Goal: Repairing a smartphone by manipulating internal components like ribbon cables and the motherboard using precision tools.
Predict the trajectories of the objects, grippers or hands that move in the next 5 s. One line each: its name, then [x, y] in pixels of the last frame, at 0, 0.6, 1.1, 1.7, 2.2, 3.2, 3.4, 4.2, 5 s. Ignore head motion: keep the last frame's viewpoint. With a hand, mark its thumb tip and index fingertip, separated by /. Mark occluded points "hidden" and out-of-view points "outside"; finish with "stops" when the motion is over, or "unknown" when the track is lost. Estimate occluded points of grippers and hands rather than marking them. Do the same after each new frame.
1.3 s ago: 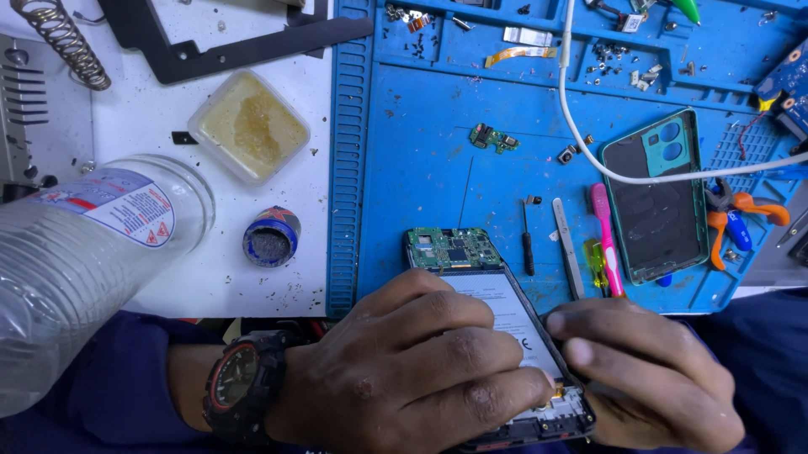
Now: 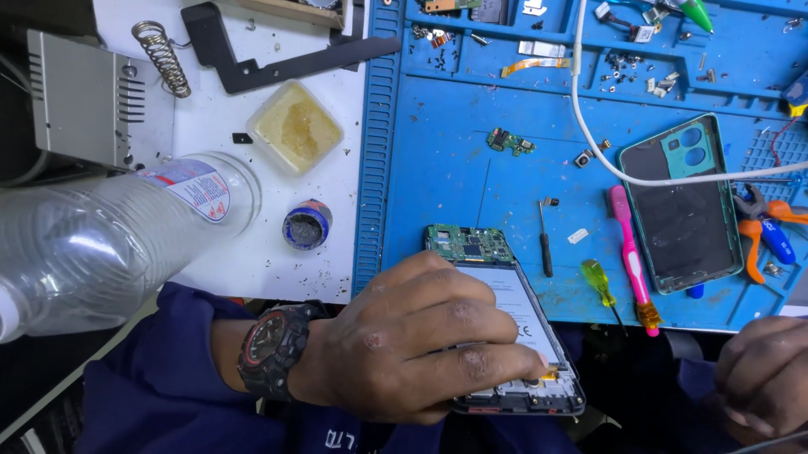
metal tweezers: [773, 444] [751, 403] [672, 398] [662, 398] [659, 397] [656, 399] [658, 402] [670, 362] [666, 360]
right hand: [695, 360]/[690, 352] [746, 424]/[734, 420] [715, 426]/[685, 389] [689, 422]/[647, 388] [687, 416]/[647, 391] [695, 420]/[660, 393] [691, 424]/[662, 393] [663, 396]/[687, 347] [665, 392]/[691, 347]

